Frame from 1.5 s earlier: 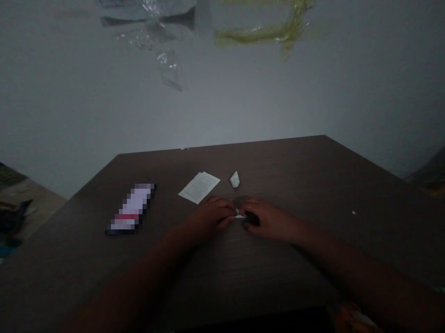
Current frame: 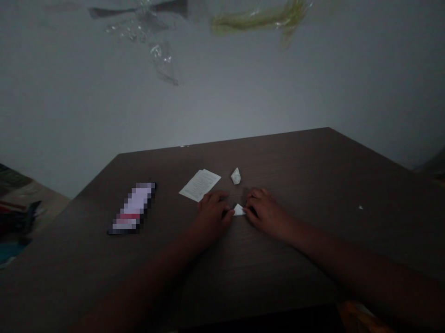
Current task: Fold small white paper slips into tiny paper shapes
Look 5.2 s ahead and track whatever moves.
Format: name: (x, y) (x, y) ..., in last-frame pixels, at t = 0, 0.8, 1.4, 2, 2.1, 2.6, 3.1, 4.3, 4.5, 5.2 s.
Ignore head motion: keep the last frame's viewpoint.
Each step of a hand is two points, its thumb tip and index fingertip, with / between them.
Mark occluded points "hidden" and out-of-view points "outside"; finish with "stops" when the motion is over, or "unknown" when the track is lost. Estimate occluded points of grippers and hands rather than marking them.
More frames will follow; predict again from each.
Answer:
small folded white paper slip: (238, 210) (235, 214) (238, 220) (238, 222) stops
left hand: (231, 212)/(228, 217) (227, 214)/(232, 210) (228, 217)/(230, 217) (229, 221)/(233, 216) (232, 224)/(234, 217) (234, 224)/(234, 219) (229, 216)/(232, 220) (227, 219)/(231, 221) (227, 219)/(230, 221) (231, 220)/(233, 222)
right hand: (243, 209)/(245, 213) (244, 226)/(232, 218) (240, 227)/(235, 222) (240, 226)/(236, 227) (240, 226)/(234, 225) (241, 226)/(236, 226) (239, 231)/(235, 227) (239, 234)/(231, 222) (238, 235)/(231, 222) (238, 223)/(232, 222)

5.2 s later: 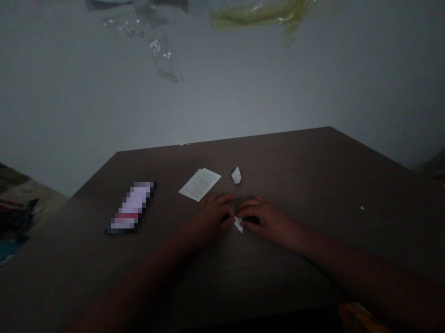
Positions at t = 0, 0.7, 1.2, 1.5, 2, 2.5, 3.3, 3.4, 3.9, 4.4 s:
small folded white paper slip: (238, 224) (238, 223) (239, 219) (239, 219) (239, 213) (242, 211) (244, 214) (243, 217) (243, 221) (242, 212)
left hand: (231, 220)/(233, 221) (231, 222)/(234, 222) (232, 232)/(234, 218) (231, 230)/(236, 219) (235, 219)/(238, 213) (236, 217)/(243, 211) (235, 217)/(238, 207) (236, 223)/(240, 211) (237, 225)/(243, 220) (236, 222)/(240, 221)
right hand: (239, 222)/(232, 221) (237, 225)/(237, 221) (242, 222)/(241, 218) (243, 221)/(243, 219) (244, 214)/(246, 215) (243, 210)/(249, 210) (241, 207)/(242, 214) (241, 210)/(241, 216) (241, 215)/(239, 202) (242, 218)/(244, 214)

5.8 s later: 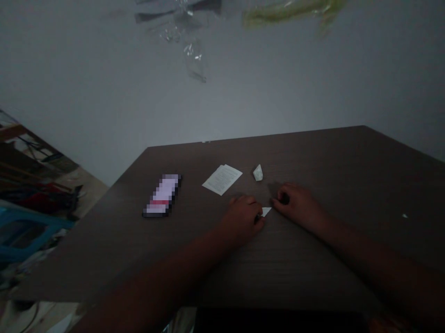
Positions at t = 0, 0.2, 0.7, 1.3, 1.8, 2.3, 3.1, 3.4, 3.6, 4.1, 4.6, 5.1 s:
small folded white paper slip: (265, 212) (263, 212) (258, 209) (257, 213) (260, 202) (261, 200) (258, 205) (259, 205) (259, 203) (263, 201) (261, 205) (259, 199)
left hand: (261, 219)/(260, 219) (258, 218)/(261, 214) (258, 216)/(261, 210) (257, 220)/(257, 212) (261, 210)/(259, 196) (266, 208)/(259, 197) (261, 206)/(256, 196) (263, 206)/(257, 197) (262, 205)/(258, 196) (262, 201)/(259, 195) (263, 204)/(255, 203) (261, 198)/(250, 198)
right hand: (272, 201)/(279, 203) (271, 198)/(275, 200) (268, 202)/(268, 205) (263, 213)/(269, 218) (263, 209)/(265, 211) (257, 204)/(264, 205) (258, 206)/(257, 203) (259, 205)/(256, 201) (259, 204)/(260, 201) (263, 198)/(263, 199) (263, 201)/(259, 202) (258, 204)/(261, 194)

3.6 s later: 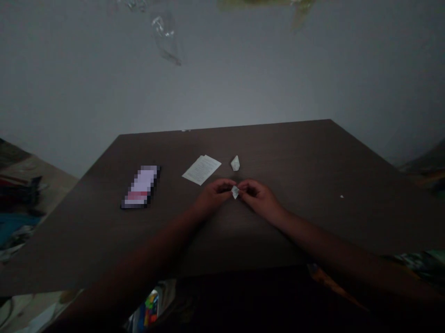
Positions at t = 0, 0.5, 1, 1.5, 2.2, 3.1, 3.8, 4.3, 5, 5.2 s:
small folded white paper slip: (235, 191) (238, 190) (237, 194) (235, 188) (234, 190) (236, 197) (232, 190) (233, 192) (239, 196) (239, 200)
left hand: (238, 193)/(235, 186) (238, 190)/(235, 185) (238, 193)/(231, 192) (236, 188)/(227, 187) (238, 192)/(234, 191) (236, 193)/(232, 199) (239, 195)/(234, 200) (243, 200)/(238, 202) (237, 197)/(233, 201) (237, 199)/(233, 204)
right hand: (235, 193)/(236, 190) (239, 187)/(239, 188) (239, 190)/(235, 191) (234, 192)/(237, 184) (235, 192)/(238, 185) (233, 194)/(237, 195) (232, 191)/(238, 200) stops

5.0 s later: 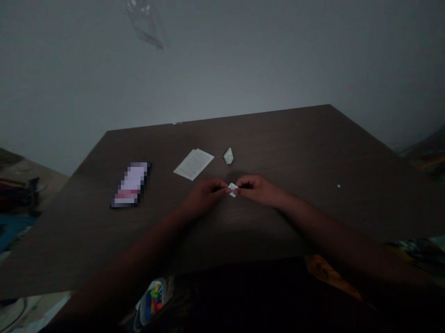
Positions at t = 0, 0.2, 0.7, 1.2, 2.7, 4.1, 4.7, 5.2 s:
small folded white paper slip: (233, 190) (233, 193) (229, 193) (225, 168) (224, 196) (224, 181) stops
left hand: (231, 191)/(227, 195) (231, 193)/(227, 198) (227, 186)/(223, 192) (223, 160)/(219, 168) (223, 197)/(224, 199) (223, 185)/(222, 185) (224, 185)/(221, 187) (229, 185)/(226, 187)
right hand: (231, 193)/(236, 195) (232, 191)/(234, 194) (226, 187)/(232, 191) (223, 161)/(229, 166) (225, 196)/(228, 197) (226, 183)/(226, 186) (228, 182)/(233, 187) (228, 186)/(228, 189)

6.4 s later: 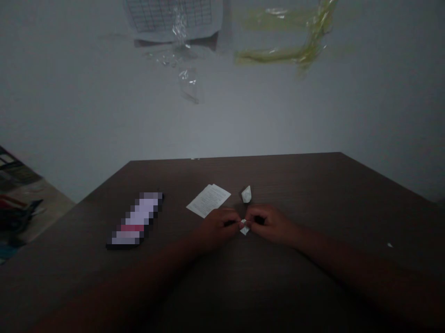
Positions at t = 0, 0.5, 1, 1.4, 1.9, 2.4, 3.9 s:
small folded white paper slip: (245, 228) (241, 213) (246, 215) (246, 221) (249, 222) (248, 221) (244, 226)
left hand: (243, 225)/(236, 232) (235, 211)/(230, 218) (238, 214)/(236, 218) (238, 228)/(245, 218) (243, 228)/(247, 226) (245, 228)/(244, 219) (239, 234)/(246, 225)
right hand: (244, 225)/(249, 228) (246, 214)/(252, 217) (256, 214)/(260, 218) (257, 222)/(257, 223) (254, 224)/(255, 225) (248, 226)/(252, 221) (243, 232)/(243, 224)

